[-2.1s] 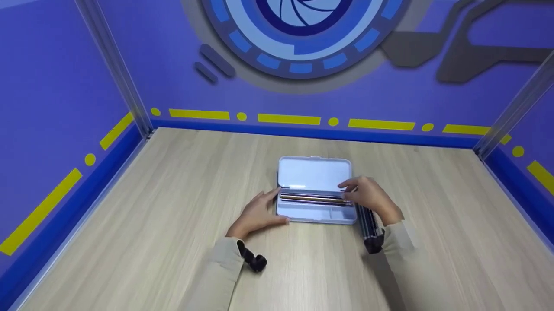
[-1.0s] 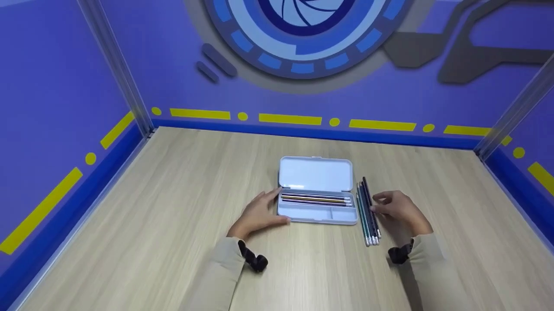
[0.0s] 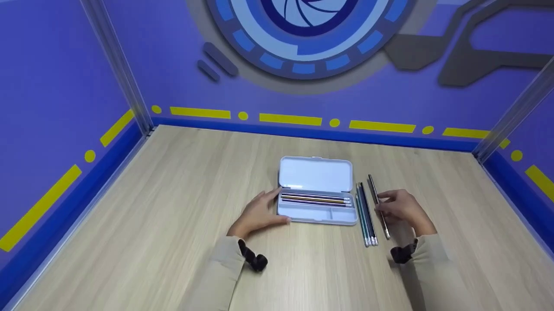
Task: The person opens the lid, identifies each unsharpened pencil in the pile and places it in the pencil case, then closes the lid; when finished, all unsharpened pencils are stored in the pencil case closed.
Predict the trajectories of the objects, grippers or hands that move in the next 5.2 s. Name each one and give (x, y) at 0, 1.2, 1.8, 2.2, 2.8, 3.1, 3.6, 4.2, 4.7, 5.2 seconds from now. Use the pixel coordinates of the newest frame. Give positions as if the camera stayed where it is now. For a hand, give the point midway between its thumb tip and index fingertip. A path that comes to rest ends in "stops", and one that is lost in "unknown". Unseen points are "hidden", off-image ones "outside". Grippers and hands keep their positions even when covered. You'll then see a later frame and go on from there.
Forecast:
dark striped unsharpened pencil: (379, 206) (338, 179) (316, 189) (314, 198) stops
right hand: (379, 205) (342, 185) (323, 192) (327, 195) (351, 194) (361, 196) (370, 206) (373, 210) stops

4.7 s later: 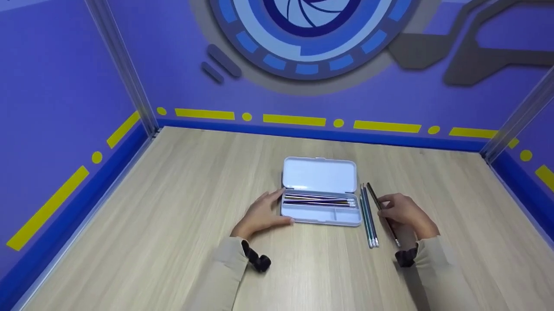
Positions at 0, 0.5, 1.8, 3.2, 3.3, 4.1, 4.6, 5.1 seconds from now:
dark striped unsharpened pencil: (383, 214) (381, 210) (356, 186) (319, 191) (318, 196) stops
right hand: (381, 211) (379, 207) (358, 189) (322, 194) (322, 195) (339, 183) (345, 170) (332, 166)

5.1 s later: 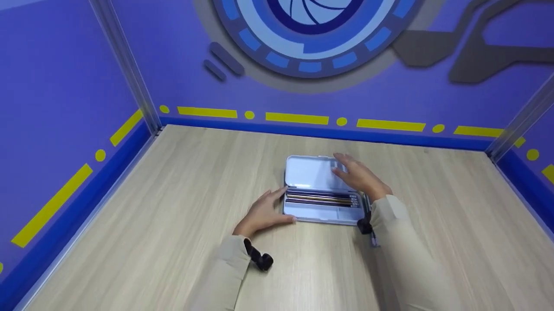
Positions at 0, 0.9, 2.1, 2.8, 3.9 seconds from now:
pale blue hinged pencil case: (323, 191) (323, 190) (325, 198) (323, 204) (324, 205)
right hand: (335, 165) (329, 165) (338, 183) (334, 204) (331, 218)

